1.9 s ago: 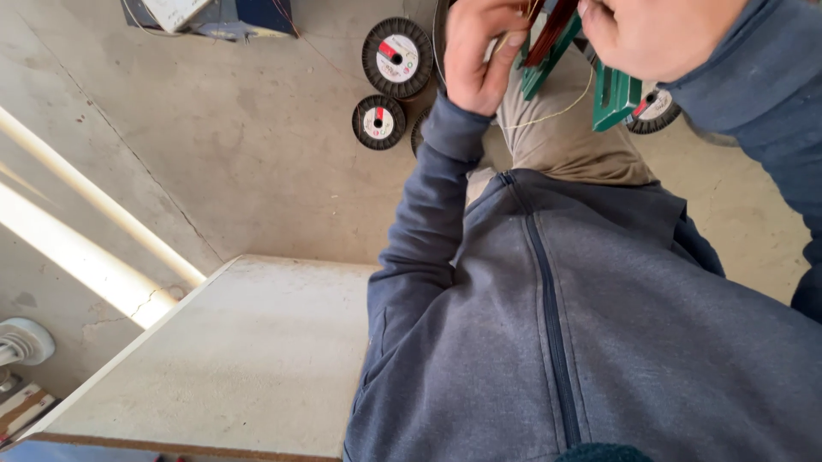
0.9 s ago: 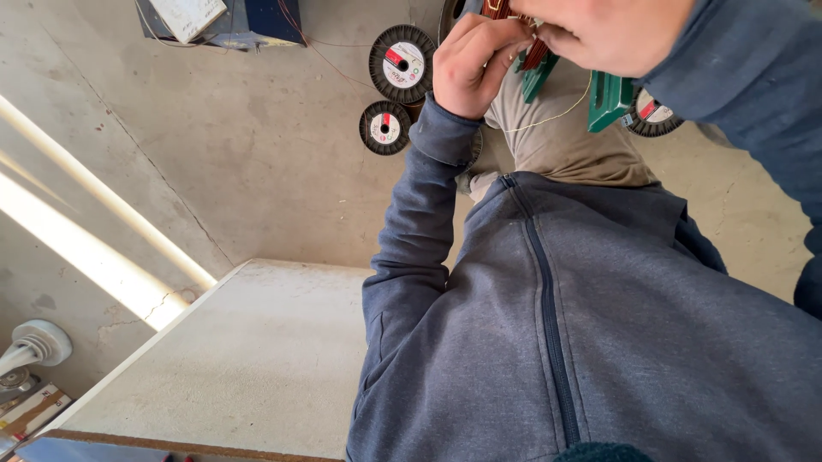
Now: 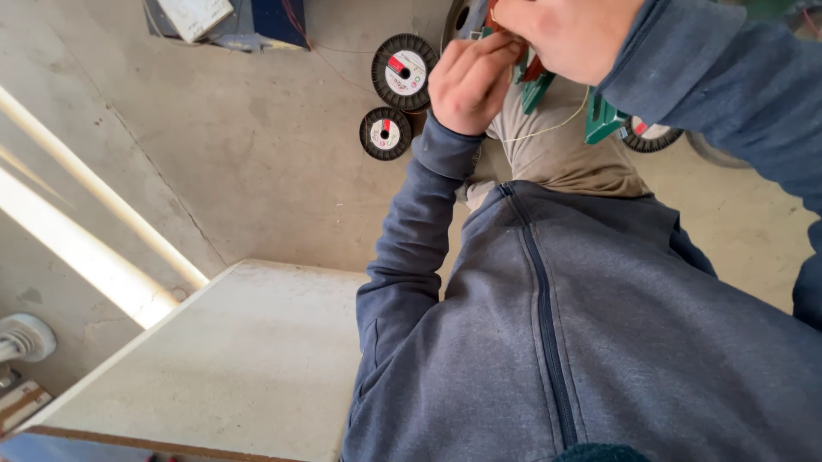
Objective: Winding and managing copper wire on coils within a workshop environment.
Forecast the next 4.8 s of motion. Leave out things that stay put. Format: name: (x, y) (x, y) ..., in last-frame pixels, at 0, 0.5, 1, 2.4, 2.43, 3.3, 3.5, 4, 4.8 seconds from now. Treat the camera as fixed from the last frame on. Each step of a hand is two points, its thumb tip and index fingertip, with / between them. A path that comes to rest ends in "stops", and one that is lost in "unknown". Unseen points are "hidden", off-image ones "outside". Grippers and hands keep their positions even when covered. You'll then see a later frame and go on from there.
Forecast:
yellow tying string: (528, 37) (521, 32) (570, 30) stops
yellow tying string: (552, 127) (552, 127) (552, 127) (564, 127) (565, 127) (566, 129) (572, 97) (608, 33) hidden
left hand: (505, 61)/(513, 49) (505, 69)/(518, 55) (502, 81)/(497, 64) (490, 50)/(508, 25) (470, 52)/(484, 32) (548, 138)/(541, 134) (546, 93)/(542, 88) (576, 35)/(570, 25) (511, 21)/(529, 4)
right hand: (523, 32)/(524, 21) (539, 42)/(553, 29) unknown

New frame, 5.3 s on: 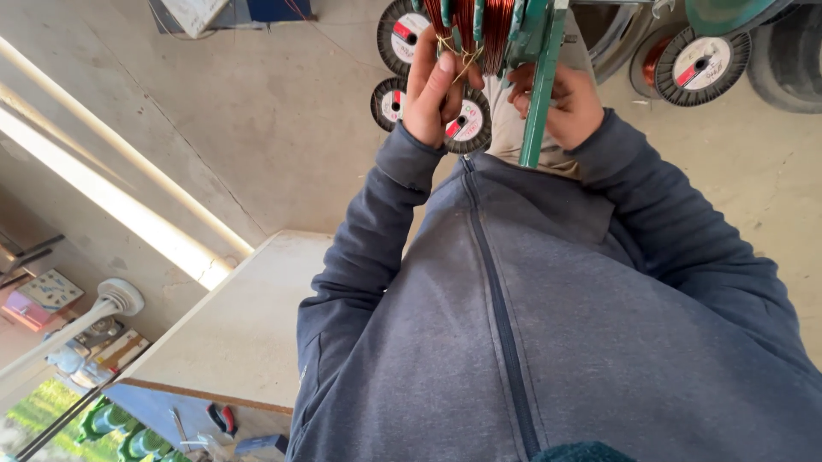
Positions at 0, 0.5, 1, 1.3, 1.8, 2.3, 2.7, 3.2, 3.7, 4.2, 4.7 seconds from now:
yellow tying string: hidden hidden hidden hidden hidden hidden (472, 85) (442, 73) (464, 44) (470, 51) (459, 27)
left hand: (442, 58)/(448, 15) (455, 68)/(456, 33) (460, 84)/(472, 72) (445, 106)/(454, 105) (444, 121)/(480, 104) (460, 106)/(506, 73) (474, 90)/(510, 59) (446, 102)/(431, 79) (455, 82)/(459, 69) (473, 72)/(470, 57) (465, 62)/(466, 52)
right hand: (518, 105)/(513, 83) (512, 108)/(503, 96) (509, 141)/(507, 130) (517, 132)/(510, 120) (575, 146)/(570, 134) (509, 122)/(518, 115) (509, 117)/(514, 106) (483, 84)/(478, 78) (489, 61)/(495, 56) (500, 53)/(506, 44) (491, 87)/(495, 71)

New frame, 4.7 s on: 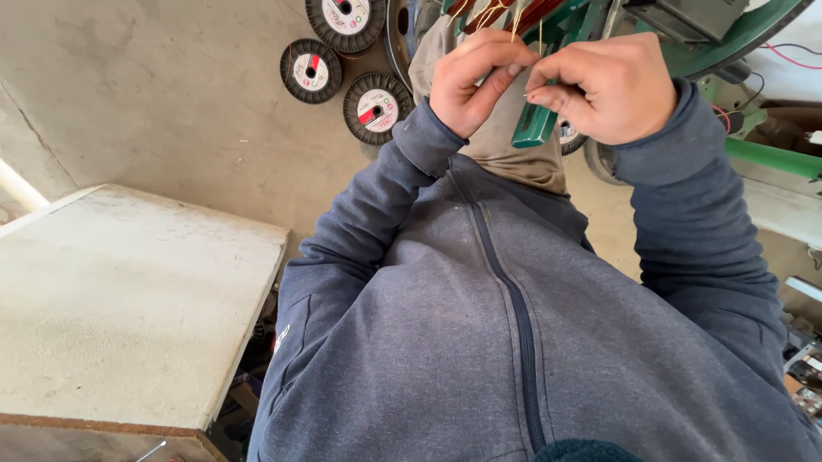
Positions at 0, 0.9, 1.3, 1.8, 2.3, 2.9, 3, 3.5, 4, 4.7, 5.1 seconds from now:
yellow tying string: (527, 32) (532, 35) (528, 55) (528, 42) (538, 33) (557, 27) (558, 31) (555, 29) (550, 48) (551, 35) (553, 38)
left hand: (511, 68)/(525, 57) (514, 60)/(524, 45) (515, 55)/(527, 32) (511, 68)/(532, 45) (497, 54)/(495, 44) (534, 63)/(539, 45) (530, 51)/(538, 29) (536, 62)/(549, 37) (527, 71)/(539, 56) (526, 57)/(537, 39) (534, 68)/(544, 51)
right hand: (533, 99)/(542, 86) (550, 49)/(552, 39) (542, 41)/(557, 39) (560, 35)/(545, 24) (580, 46)/(594, 45) (596, 37)/(607, 45) (596, 39)/(608, 46) (551, 73)/(575, 72) (570, 58)/(576, 32) (561, 39)/(572, 37) (569, 40)/(573, 36)

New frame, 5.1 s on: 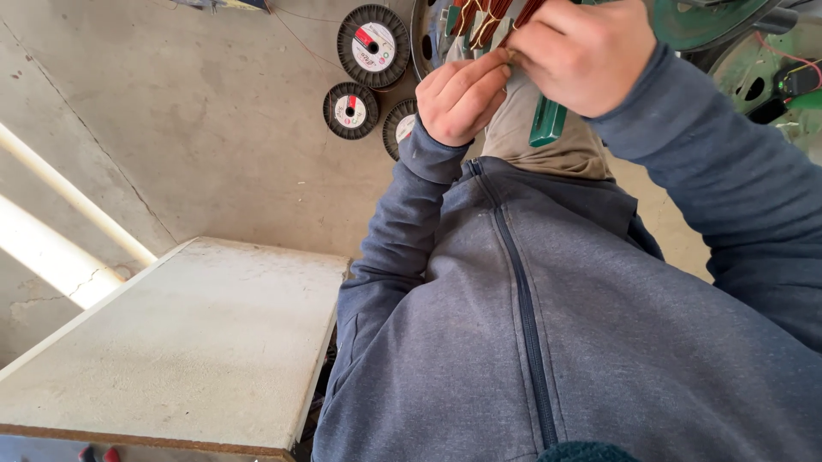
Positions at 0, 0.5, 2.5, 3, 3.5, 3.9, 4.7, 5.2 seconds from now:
red and black cutting pliers: hidden hidden hidden hidden (798, 27) (583, 105) (569, 101) (555, 93)
green winding form with copper coils: (503, 15) (503, 15) outside outside outside stops
yellow tying string: (509, 51) (509, 32) hidden hidden hidden hidden hidden hidden
bunch of yellow string ends: hidden hidden hidden hidden outside outside (512, 5) outside
left hand: (502, 79)/(503, 66) (474, 69)/(488, 55) (566, 73)/(552, 47) (594, 74)/(578, 50) (562, 58)/(551, 38) (537, 13)/outside (505, 15)/(517, 3) (521, 11)/(525, 35)
right hand: (524, 50)/(525, 47) (569, 13)/(571, 15) unknown

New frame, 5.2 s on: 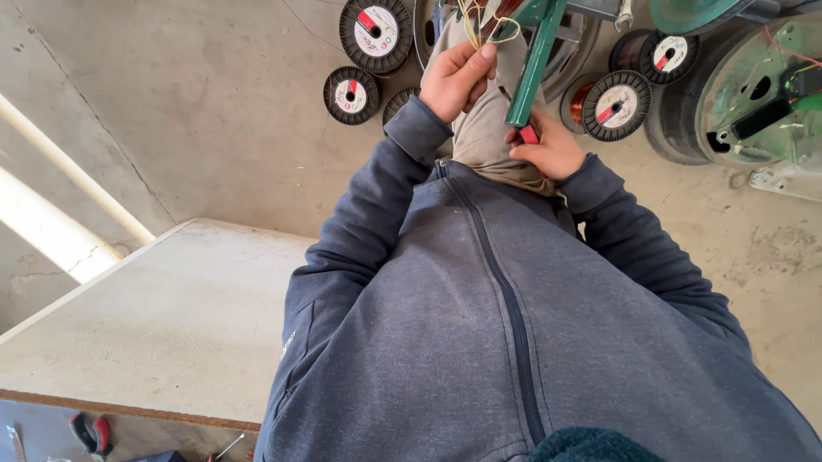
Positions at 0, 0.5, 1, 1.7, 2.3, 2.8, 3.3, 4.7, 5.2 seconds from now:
red and black cutting pliers: (524, 128) (525, 127) (509, 69) (509, 71) (517, 61) (510, 61) (496, 56) (478, 56) (482, 52)
bunch of yellow string ends: (485, 32) (487, 26) (469, 33) (473, 36) (473, 32) (467, 33) (464, 39) (448, 43) (428, 46)
left hand: (487, 48)/(491, 71) (488, 39)/(494, 68) (458, 47)/(471, 73) (467, 52)/(474, 84) (468, 51)/(474, 84) (459, 49)/(465, 82) (456, 54)/(460, 87) (430, 51)/(435, 85) (410, 53)/(416, 87)
right hand: (516, 151)/(509, 125) (516, 148)/(508, 117) (505, 88)/(501, 72) (502, 100)/(491, 65) (507, 93)/(498, 62) (507, 88)/(500, 49) (502, 89)/(483, 58) (477, 86)/(457, 56) (485, 86)/(468, 67)

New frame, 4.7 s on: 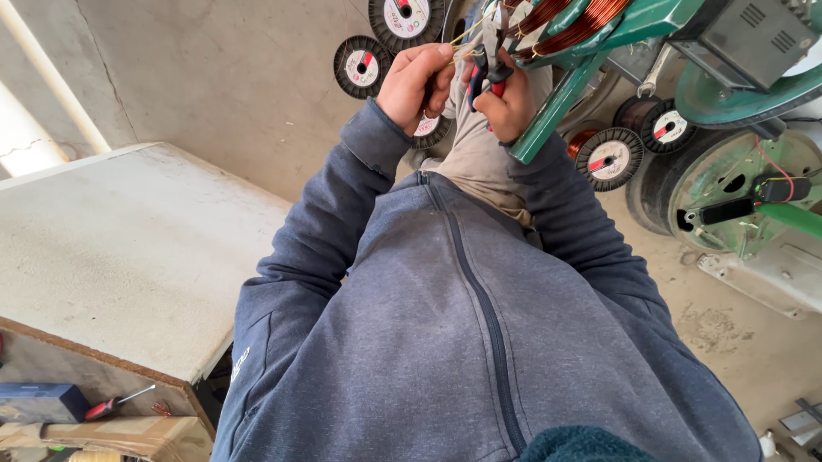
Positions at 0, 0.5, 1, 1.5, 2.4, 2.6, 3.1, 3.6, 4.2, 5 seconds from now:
red and black cutting pliers: (489, 67) (494, 64) (481, 170) (515, 192) (621, 176) (611, 175) (597, 195) (576, 156) (578, 127) (589, 126)
bunch of yellow string ends: (462, 44) (441, 40) (486, 110) (524, 127) hidden hidden (767, 65) (767, 65) hidden hidden
left hand: (443, 46)/(438, 82) (421, 41)/(418, 78) (468, 122)/(457, 150) (510, 140)/(505, 161) unknown
right hand: (480, 97)/(468, 60) (488, 100)/(476, 74) (483, 190)/(480, 171) (515, 205)/(521, 188) (619, 197)/(630, 184) (614, 194)/(624, 182) (596, 210)/(606, 199) (582, 167)/(591, 166) (587, 136)/(580, 137) (590, 145)/(599, 134)

